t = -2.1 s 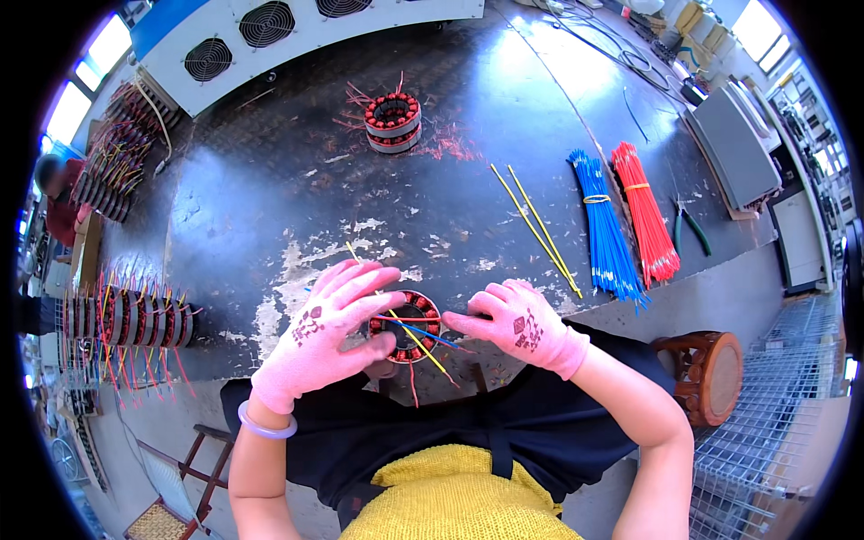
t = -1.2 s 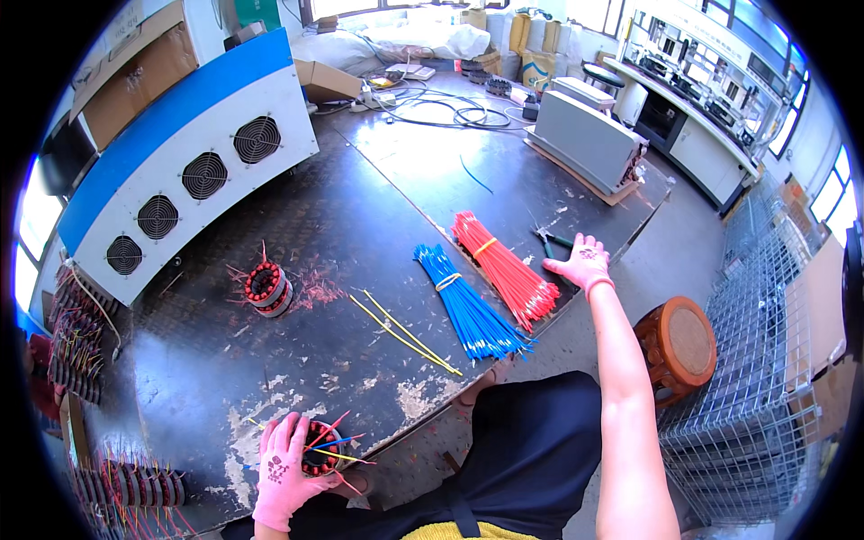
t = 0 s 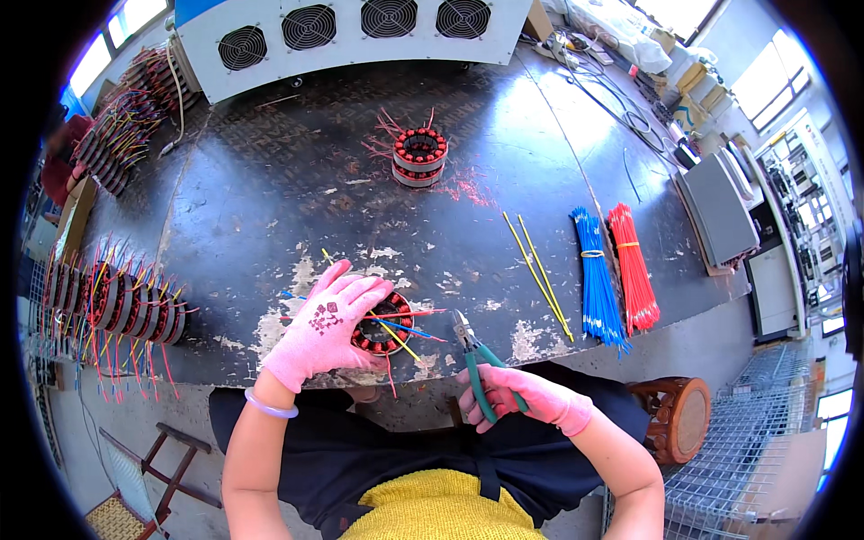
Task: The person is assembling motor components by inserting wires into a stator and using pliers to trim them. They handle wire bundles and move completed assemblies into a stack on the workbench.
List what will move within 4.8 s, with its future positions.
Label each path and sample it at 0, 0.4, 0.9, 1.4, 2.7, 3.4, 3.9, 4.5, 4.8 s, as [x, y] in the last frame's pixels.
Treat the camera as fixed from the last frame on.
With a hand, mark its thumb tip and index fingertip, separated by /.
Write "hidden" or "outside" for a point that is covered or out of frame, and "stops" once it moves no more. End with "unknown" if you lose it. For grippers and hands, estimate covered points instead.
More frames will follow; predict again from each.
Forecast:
wound stator with red coils: [382, 324] [382, 323] [381, 322] [381, 323] [376, 320] [361, 318] [359, 318] [344, 308] [333, 310]
green-handled cutting pliers: [479, 362] [469, 356] [482, 347] [475, 360] [469, 349] [456, 349] [476, 336] [546, 280] [672, 271]
left hand: [383, 370]/[392, 286] [382, 369]/[393, 285] [390, 367]/[384, 283] [386, 366]/[389, 285] [392, 359]/[371, 280] [392, 345]/[344, 280] [388, 345]/[343, 278] [360, 335]/[322, 268] [347, 337]/[311, 270]
right hand: [487, 366]/[459, 383] [474, 356]/[448, 376] [488, 351]/[461, 371] [479, 364]/[456, 380] [473, 350]/[452, 370] [460, 346]/[443, 372] [475, 343]/[469, 353] [545, 308]/[564, 253] [655, 278]/[678, 269]

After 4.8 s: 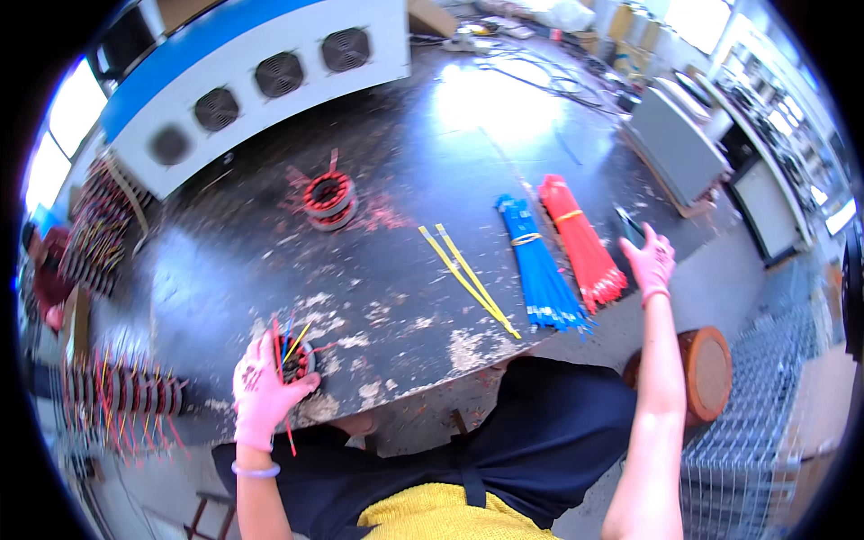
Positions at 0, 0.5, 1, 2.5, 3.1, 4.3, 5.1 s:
wound stator with red coils: [292, 360] [263, 361] [240, 368] [79, 382] [90, 385] stops
wound stator with red coils: [328, 196] [328, 196] [328, 196] [328, 196] [328, 196] [335, 195] [355, 358]
left hand: [309, 381]/[265, 330] [290, 379]/[240, 339] [271, 384]/[227, 346] [109, 392]/[75, 354] [117, 393]/[88, 356] [333, 378]/[314, 347] [378, 385]/[372, 355]
right hand: [615, 241]/[640, 223] [399, 442]/[361, 400] [342, 450]/[303, 414] [368, 351]/[350, 311] [366, 352]/[349, 312] [352, 216]/[341, 188] [492, 338]/[505, 321]

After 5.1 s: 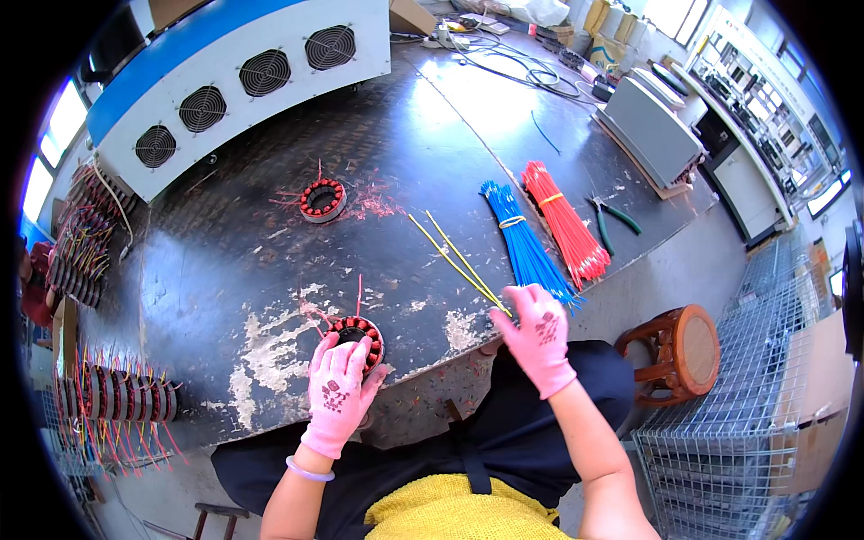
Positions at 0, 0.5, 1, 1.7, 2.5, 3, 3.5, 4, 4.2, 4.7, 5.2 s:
wound stator with red coils: [355, 344] [362, 364] [362, 366] [360, 370] [357, 381] [356, 384] [348, 375] stops
yellow lead wire: [466, 265] [478, 256] [492, 257] [324, 367] [336, 362] [331, 365] [346, 372] stops
left hand: [378, 371]/[371, 339] [355, 400]/[367, 379] [348, 402]/[365, 380] [359, 348]/[362, 333] [374, 355]/[379, 330] [380, 360]/[379, 343] [396, 366]/[394, 355] [398, 369]/[397, 360] stops
right hand: [488, 317]/[500, 299] [519, 307]/[526, 307] [540, 300]/[541, 299] [420, 370]/[418, 354] [384, 352]/[387, 360] [415, 363]/[410, 353] [415, 351]/[407, 343] [418, 357]/[416, 330] [421, 366]/[408, 340] [422, 363]/[416, 359] [422, 370]/[420, 352]

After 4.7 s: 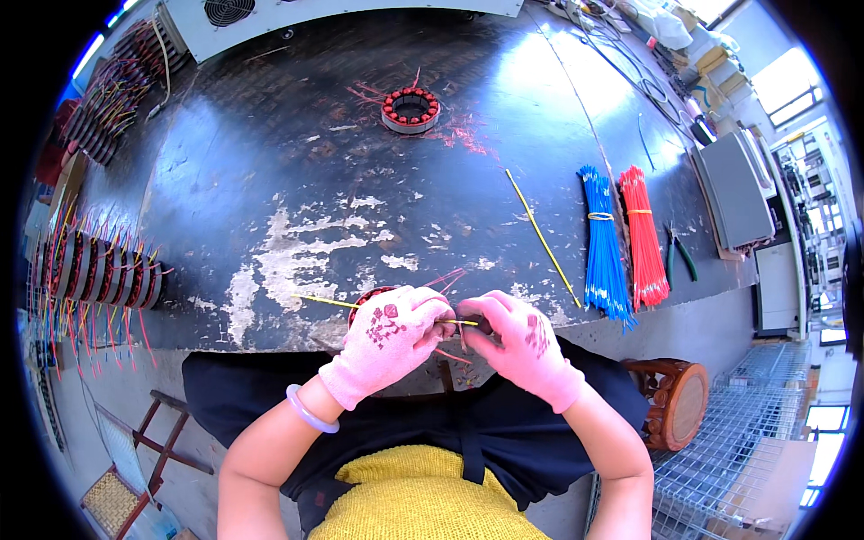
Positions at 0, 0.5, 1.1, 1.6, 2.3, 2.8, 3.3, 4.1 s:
yellow lead wire: [389, 310] [382, 311] [379, 311] [369, 310] [372, 311] [376, 310] [372, 310] [349, 312]
left hand: [438, 330]/[442, 319] [437, 329]/[441, 318] [433, 328]/[441, 319] [424, 331]/[429, 322] [425, 334]/[431, 322] [425, 336]/[432, 327] [428, 335]/[430, 327] [397, 317]/[407, 301]
right hand: [466, 329]/[460, 322] [460, 336]/[466, 315] [463, 332]/[461, 331] [468, 347]/[468, 319] [449, 330]/[449, 329] [453, 344]/[450, 331] [449, 335]/[450, 333] [454, 349]/[434, 332]

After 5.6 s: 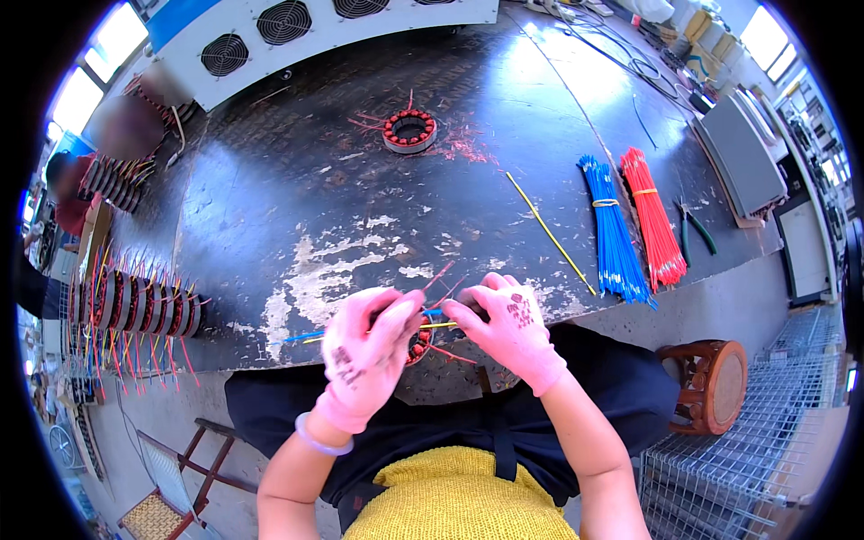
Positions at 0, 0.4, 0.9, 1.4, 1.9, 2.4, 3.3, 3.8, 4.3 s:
left hand: [407, 318]/[420, 296] [423, 317]/[433, 287] [419, 310]/[427, 279] [437, 320]/[437, 306] [448, 326]/[444, 309] [455, 327]/[452, 316] stops
right hand: [459, 310]/[464, 301] [461, 299]/[456, 296] [445, 318]/[445, 307] [469, 319]/[468, 307] [467, 310]/[461, 302] [475, 323]/[478, 295] [482, 322]/[471, 300] [479, 323]/[475, 315] [473, 333]/[475, 314]

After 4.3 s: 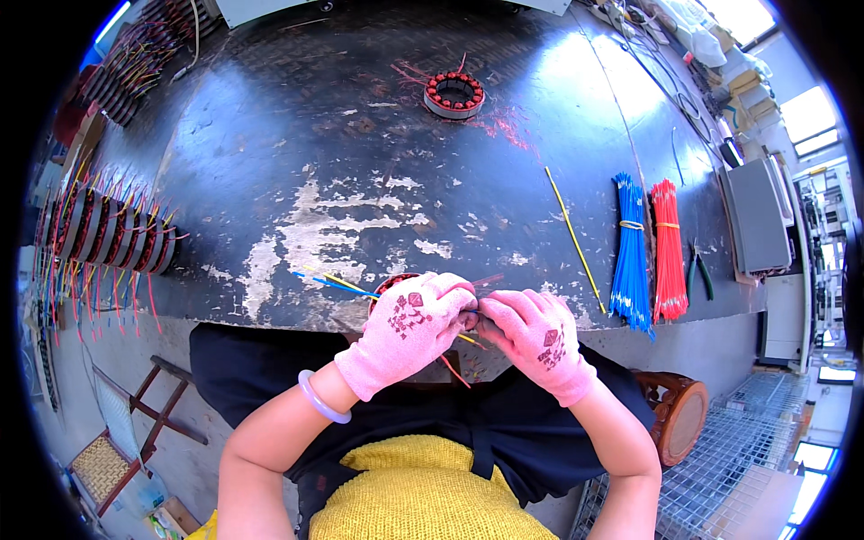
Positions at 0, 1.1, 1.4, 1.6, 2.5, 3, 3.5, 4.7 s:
wound stator with red coils: [402, 305] [407, 305] [405, 306] [405, 306] [410, 303] [412, 304] [411, 305] [423, 317]
blue lead wire: [386, 297] [392, 296] [391, 297] [393, 299] [400, 297] [401, 296] [400, 296] [410, 304]
left hand: [466, 320]/[468, 306] [465, 325]/[468, 312] [466, 325]/[469, 313] [462, 322]/[464, 312] [473, 328]/[474, 317] [470, 326]/[473, 317] [470, 328]/[475, 316] [432, 297]/[457, 264]
right hand: [480, 326]/[488, 307] [485, 318]/[484, 321] [486, 327]/[490, 316] [511, 313]/[512, 325] [492, 336]/[508, 324] [504, 334]/[498, 331] [495, 329]/[494, 333] [659, 310]/[659, 322]

